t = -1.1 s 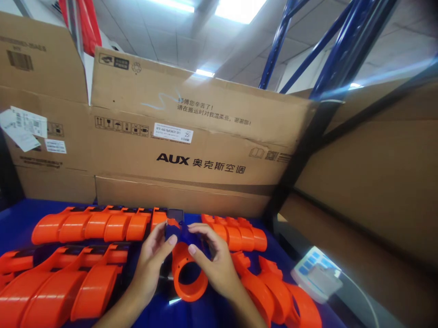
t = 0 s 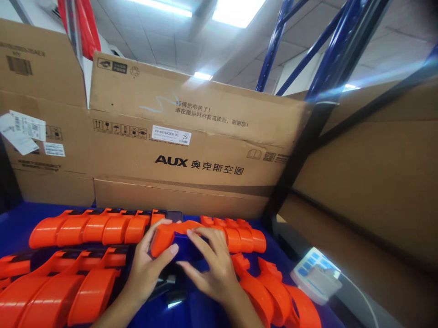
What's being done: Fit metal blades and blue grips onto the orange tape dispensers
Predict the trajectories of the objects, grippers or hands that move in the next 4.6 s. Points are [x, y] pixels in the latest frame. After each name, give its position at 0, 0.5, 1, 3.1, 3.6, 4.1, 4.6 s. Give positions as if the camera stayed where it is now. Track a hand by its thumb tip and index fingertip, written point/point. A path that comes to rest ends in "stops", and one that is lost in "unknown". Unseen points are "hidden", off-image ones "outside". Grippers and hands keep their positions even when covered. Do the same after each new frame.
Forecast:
orange tape dispenser: [174, 239] [174, 240] [191, 264] [195, 236] stops
orange tape dispenser: [215, 226] [215, 226] [215, 226] [215, 226] [214, 232] [182, 246] [167, 253]
blue plastic grip: [186, 248] [186, 249] [195, 227] hidden hidden hidden hidden
left hand: [175, 242]/[166, 220] [175, 240]/[165, 221] [174, 243]/[176, 223] [169, 232]/[167, 226] [169, 233]/[168, 227] [167, 229]/[169, 221] [159, 229]/[165, 226]

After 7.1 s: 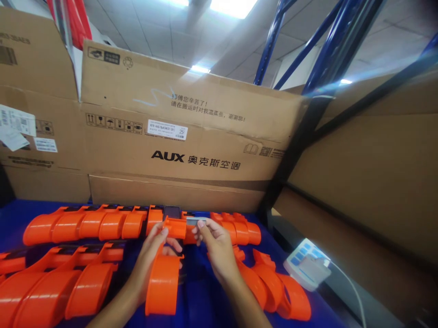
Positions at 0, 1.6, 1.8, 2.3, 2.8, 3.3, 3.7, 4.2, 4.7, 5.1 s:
orange tape dispenser: [164, 273] [156, 260] [158, 261] [171, 276] [172, 279] [151, 258] [154, 261] [157, 268] [159, 272] [161, 270]
thin metal blade: [195, 220] [164, 210] [164, 212] hidden hidden hidden hidden hidden hidden hidden
black toothed cutter: hidden hidden [184, 253] [182, 226] [180, 228] [154, 213] [158, 214] [165, 219] stops
left hand: [171, 226]/[169, 232] [156, 220]/[157, 233] [158, 220]/[158, 229] [175, 232]/[172, 225] [180, 238]/[178, 228] [156, 221]/[154, 223] [159, 221]/[156, 226] [166, 226]/[161, 230] [168, 230]/[165, 231] [168, 228]/[164, 228]
right hand: [198, 220]/[194, 227] [180, 260]/[184, 263] [184, 250]/[188, 253] [190, 232]/[189, 223] [187, 235]/[184, 227] [179, 255]/[171, 252] [177, 269]/[168, 268] [181, 262]/[179, 263] [186, 260]/[182, 262] [184, 245]/[181, 241]

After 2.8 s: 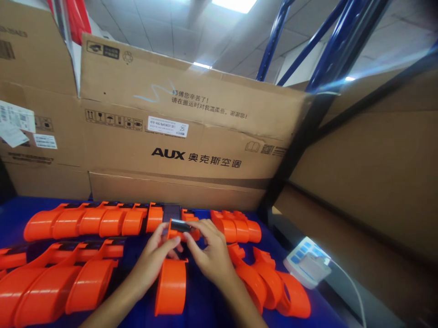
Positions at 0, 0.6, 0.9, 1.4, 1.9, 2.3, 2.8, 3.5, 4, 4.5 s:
orange tape dispenser: [172, 276] [152, 255] [155, 258] [158, 265] [160, 269] [161, 267] [167, 272] stops
black toothed cutter: [181, 226] [154, 211] [158, 212] [165, 217] [169, 220] [168, 218] [172, 221] [174, 224] stops
blue plastic grip: hidden hidden hidden hidden hidden [183, 241] [191, 221] [187, 226] [184, 233] [181, 239]
left hand: [180, 235]/[178, 226] [156, 219]/[154, 221] [160, 218]/[156, 223] [167, 224]/[161, 228] [169, 228]/[165, 229] [168, 226]/[164, 225] [174, 228]/[172, 226] [177, 230]/[174, 226] [177, 230]/[175, 223] [177, 229]/[178, 229]
right hand: [187, 232]/[184, 224] [179, 252]/[171, 250] [177, 266]/[168, 265] [182, 260]/[179, 261] [187, 258]/[182, 260] [184, 243]/[181, 239] [194, 226]/[192, 225] [187, 230]/[189, 228] [185, 235]/[187, 240] [186, 239]/[192, 244]

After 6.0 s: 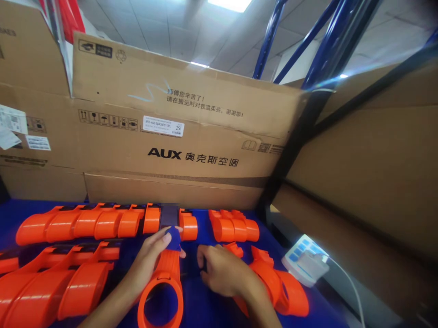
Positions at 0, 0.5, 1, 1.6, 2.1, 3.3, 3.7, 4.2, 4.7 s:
orange tape dispenser: [163, 287] [162, 295] [171, 277] [181, 259] [182, 256] [166, 233] [164, 233] [176, 279] [175, 230]
black toothed cutter: hidden hidden hidden hidden hidden hidden hidden [161, 226] [156, 205]
blue plastic grip: [174, 239] hidden hidden [164, 232] [168, 235] hidden hidden hidden hidden
blue plastic grip: hidden [203, 241] [181, 237] [188, 229] [187, 230] [180, 244] [179, 244] [177, 229] hidden
left hand: [172, 232]/[181, 229] [177, 244]/[183, 235] unknown
right hand: [207, 274]/[202, 268] [206, 244]/[202, 241] [187, 232]/[184, 225] [187, 232]/[183, 217] [184, 237]/[183, 218] [176, 254]/[178, 224] [175, 255]/[179, 223] [189, 233]/[185, 254] [182, 250]/[189, 222]

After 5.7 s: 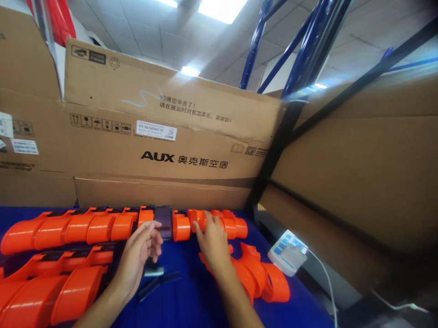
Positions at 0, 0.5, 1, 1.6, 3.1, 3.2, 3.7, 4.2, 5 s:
orange tape dispenser: [240, 282] [240, 282] [222, 273] [149, 258] [138, 251] [138, 251] [143, 259] [146, 265] [151, 268]
left hand: [152, 223]/[159, 223] [156, 226]/[161, 224] [159, 228]/[162, 226] [161, 228]/[162, 224] [145, 219]/[153, 234] [146, 220]/[154, 234] [153, 220]/[160, 238] [159, 224]/[166, 241] [161, 227]/[165, 237]
right hand: [199, 220]/[206, 210] [217, 247]/[218, 240] [231, 258]/[229, 262] [161, 254]/[157, 253] [163, 270]/[160, 265] [163, 269]/[160, 267] [185, 223]/[185, 229] [185, 220]/[183, 223] [185, 220]/[184, 222]

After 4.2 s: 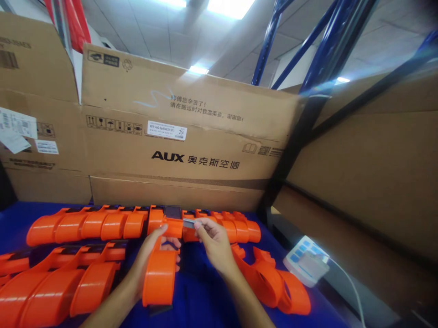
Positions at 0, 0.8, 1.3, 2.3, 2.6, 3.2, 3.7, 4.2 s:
orange tape dispenser: [160, 268] [166, 272] [167, 275] [158, 262] [171, 274] [167, 281] [163, 278] [170, 279]
thin metal blade: [190, 222] [188, 220] [181, 221] [162, 210] hidden hidden hidden hidden
black toothed cutter: hidden hidden hidden [180, 241] [187, 226] [179, 227] [175, 226] [175, 226]
left hand: [169, 225]/[176, 242] [172, 228]/[175, 238] [174, 228]/[178, 236] [159, 218]/[162, 231] [175, 230]/[176, 231] [179, 238]/[180, 238] [174, 237]/[176, 242] [178, 235]/[176, 239]
right hand: [195, 222]/[193, 224] [195, 222]/[195, 224] [191, 227]/[189, 234] [186, 242]/[185, 240] [190, 232]/[188, 220] [191, 234]/[188, 219] [210, 264]/[205, 264] [201, 235]/[201, 235]

